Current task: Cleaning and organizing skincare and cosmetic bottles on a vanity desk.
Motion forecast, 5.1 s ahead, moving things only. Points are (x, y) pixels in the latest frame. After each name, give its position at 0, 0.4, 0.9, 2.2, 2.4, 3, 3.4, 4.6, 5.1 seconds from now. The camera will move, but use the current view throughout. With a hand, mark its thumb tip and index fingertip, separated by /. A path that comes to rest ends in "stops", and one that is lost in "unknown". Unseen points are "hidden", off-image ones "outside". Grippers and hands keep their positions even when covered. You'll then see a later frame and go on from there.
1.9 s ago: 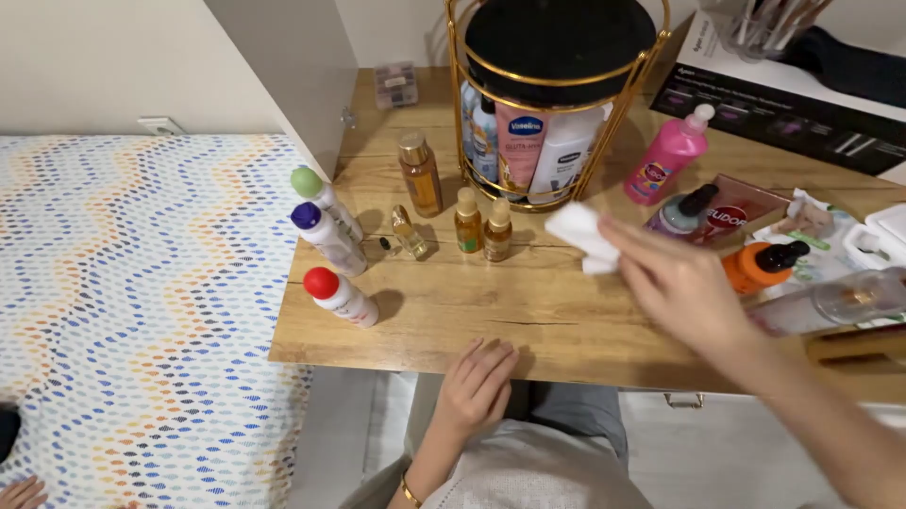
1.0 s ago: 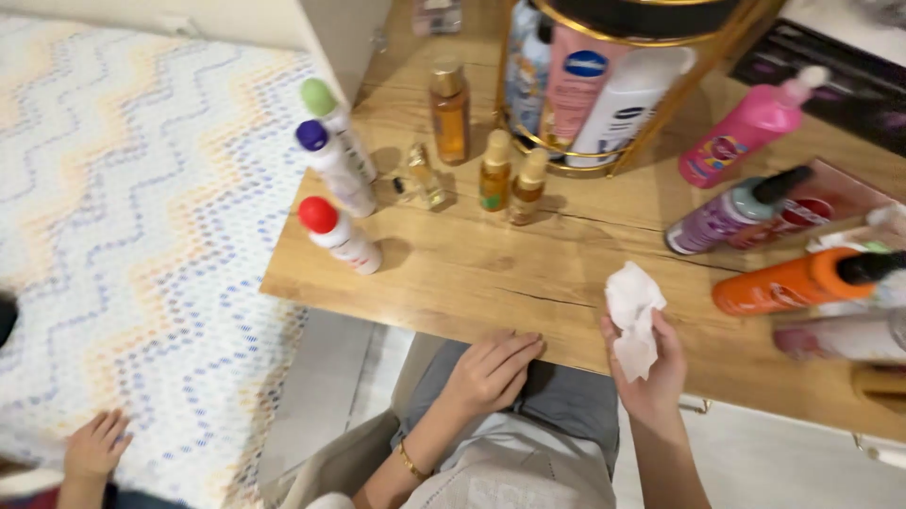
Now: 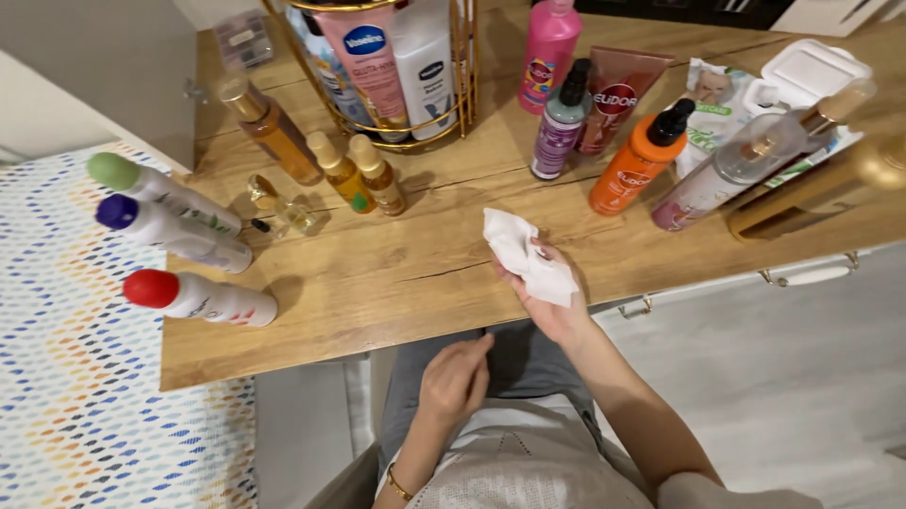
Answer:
white wet wipe: (527, 256) (542, 263) (771, 259) (637, 268) (596, 272) (628, 266) (558, 218) (606, 266) (595, 246)
clear pale pink spray bottle: (725, 175) (725, 175) (725, 175) (597, 262) (554, 267) (587, 255) (603, 248) (569, 238) (564, 240)
left hand: (480, 358)/(487, 339) (481, 357)/(475, 349) (505, 318)/(524, 297) (647, 289)/(626, 231) (606, 275)/(562, 250) (639, 268)/(592, 238) (656, 273)/(643, 226) (606, 260)/(584, 208) (606, 259)/(589, 218)
right hand: (541, 243)/(515, 234) (572, 245)/(551, 234) (833, 261)/(801, 219) (674, 263)/(651, 248) (625, 271)/(597, 242) (635, 257)/(617, 235) (636, 258)/(612, 231) (617, 246)/(602, 221) (576, 242)/(560, 224)

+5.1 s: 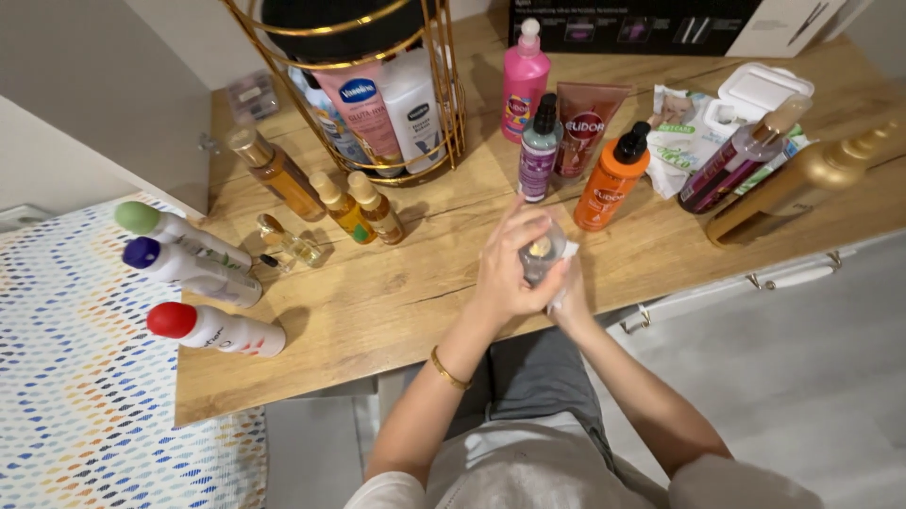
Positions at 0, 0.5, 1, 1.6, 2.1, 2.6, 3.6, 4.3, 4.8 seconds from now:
white wet wipe: (568, 254) (515, 249) (506, 259) (522, 344) (509, 312) (467, 239) (469, 281) (485, 256) (508, 272)
clear pale pink spray bottle: (541, 252) (516, 303) (502, 342) (491, 318) (473, 270) (480, 270) (437, 328) (478, 306) (349, 106)
left hand: (568, 261)/(544, 224) (542, 316)/(490, 324) (535, 361)/(487, 379) (522, 309)/(478, 304) (495, 283)/(456, 244) (504, 289)/(455, 248) (465, 342)/(393, 313) (504, 335)/(450, 285) (384, 147)/(302, 43)
right hand: (549, 252)/(534, 236) (550, 260)/(532, 246) (536, 269)/(518, 273) (524, 306)/(500, 284) (500, 296)/(488, 270) (476, 309)/(484, 261) (470, 320)/(461, 270) (518, 266)/(489, 267) (532, 250)/(512, 250)

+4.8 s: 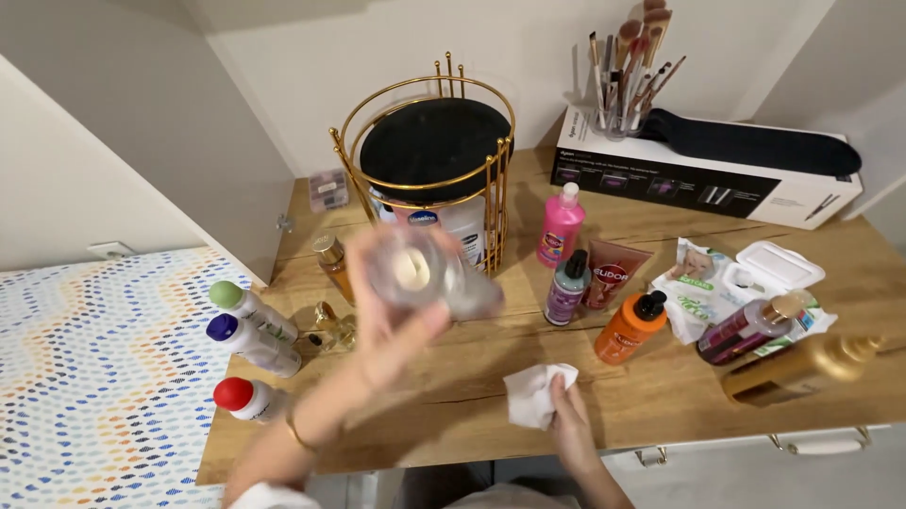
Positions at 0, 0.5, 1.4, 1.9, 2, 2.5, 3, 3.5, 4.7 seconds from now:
white wet wipe: (535, 394) (532, 400) (532, 406) (530, 406) (528, 405) (538, 391) (779, 476) outside (560, 394)
clear pale pink spray bottle: (429, 277) (410, 61) (414, 83) (415, 91) stops
dark purple spray bottle: (745, 329) (745, 329) (745, 329) (745, 329) (745, 329) (745, 329) (745, 329) (749, 327) (540, 376)
left hand: (450, 312)/(402, 228) (436, 12)/outside unknown
right hand: (562, 377)/(541, 371) (551, 384)/(534, 380) (549, 392)/(533, 392) (546, 392)/(530, 392) (543, 392)/(529, 390) (568, 393)/(546, 379) outside/(790, 462) outside/(857, 500) (561, 402)/(550, 367)

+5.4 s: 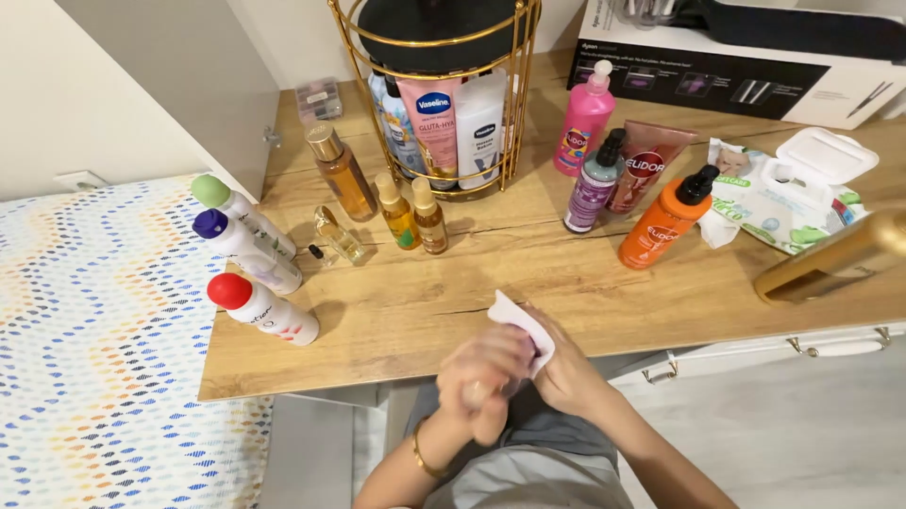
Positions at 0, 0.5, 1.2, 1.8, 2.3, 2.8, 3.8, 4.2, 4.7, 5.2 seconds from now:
white wet wipe: (525, 325) (541, 336) (562, 350) (586, 350) (594, 340) (776, 344) (776, 275) (646, 327) (514, 306) (527, 325)
dark purple spray bottle: (507, 365) (507, 371) (492, 309) hidden hidden outside stops
tall gold pump bottle: (835, 259) (835, 259) (835, 259) (835, 259) (835, 259) (835, 259) (742, 279) (629, 338) (525, 337) (487, 327)
left hand: (505, 388)/(505, 368) (529, 497)/(519, 445) (427, 288)/(442, 272) unknown
right hand: (523, 353)/(508, 327) (552, 347)/(518, 346) (581, 331)/(558, 333) (614, 336)/(592, 331) (622, 334)/(599, 328) (768, 396)/(759, 377) (766, 291)/(744, 252) (633, 349)/(620, 306) (559, 311)/(528, 320) (542, 315)/(507, 311)

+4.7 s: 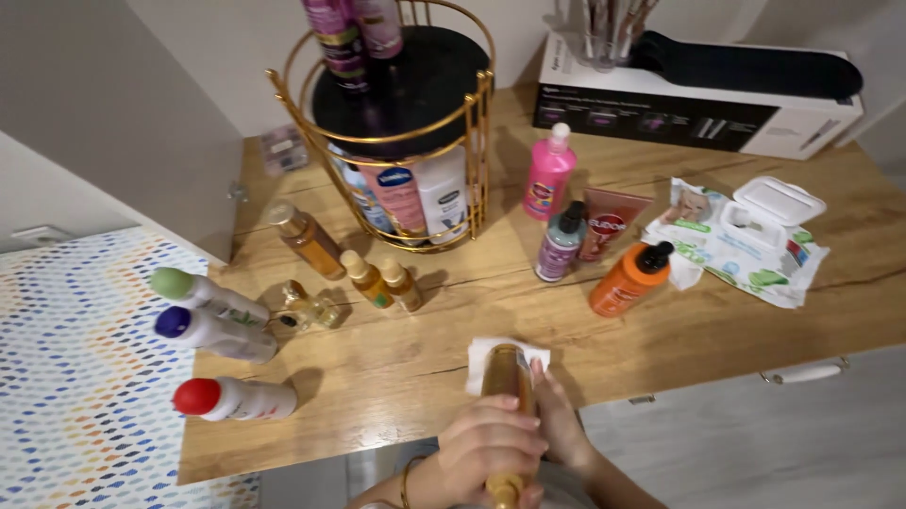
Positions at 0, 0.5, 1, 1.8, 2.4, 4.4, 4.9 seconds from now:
white wet wipe: (495, 359) (510, 377) (506, 409) (509, 368) (511, 339) stops
tall gold pump bottle: (507, 406) (469, 397) (468, 406) (489, 409) (462, 324) hidden (425, 20)
left hand: (540, 475)/(526, 454) (461, 415)/(460, 407) (479, 400)/(478, 404) (507, 421)/(497, 408) (439, 317)/(445, 308) unknown
right hand: (542, 364)/(510, 373) (525, 367)/(489, 361) (516, 400)/(486, 373) (485, 429)/(470, 390) (524, 327)/(484, 311) (529, 324)/(504, 325) (531, 323)/(505, 323)

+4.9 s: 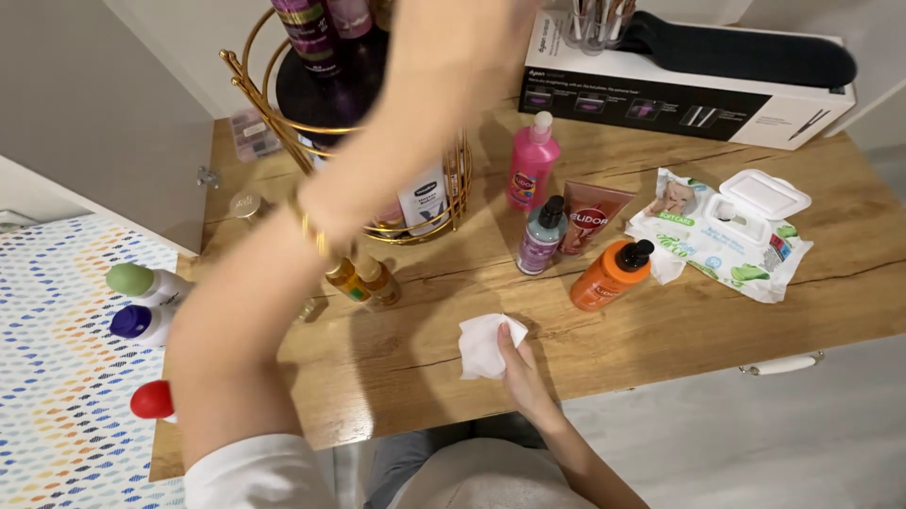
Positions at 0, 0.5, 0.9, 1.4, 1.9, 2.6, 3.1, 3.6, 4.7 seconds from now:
white wet wipe: (487, 345) (498, 337) (485, 330) (486, 324) (499, 325) (499, 339) (481, 332) (481, 338) (488, 343)
white deodorant can with red cap: (160, 402) (134, 412) (55, 414) (55, 414) outside outside (187, 382) (242, 334) (240, 343)
left hand: (536, 58)/(535, 15) (434, 399)/(422, 382) (201, 377)/(149, 385) (170, 389)/(132, 401) (41, 441)/outside outside (195, 392)/(118, 406) (246, 331)/(191, 334) outside
right hand: (506, 327)/(481, 326) (510, 325)/(483, 327) (502, 313)/(484, 307) (501, 308)/(487, 302) (513, 308)/(500, 305) (517, 321)/(501, 319) (498, 315)/(480, 311) (499, 317)/(476, 313) (512, 326)/(488, 317)

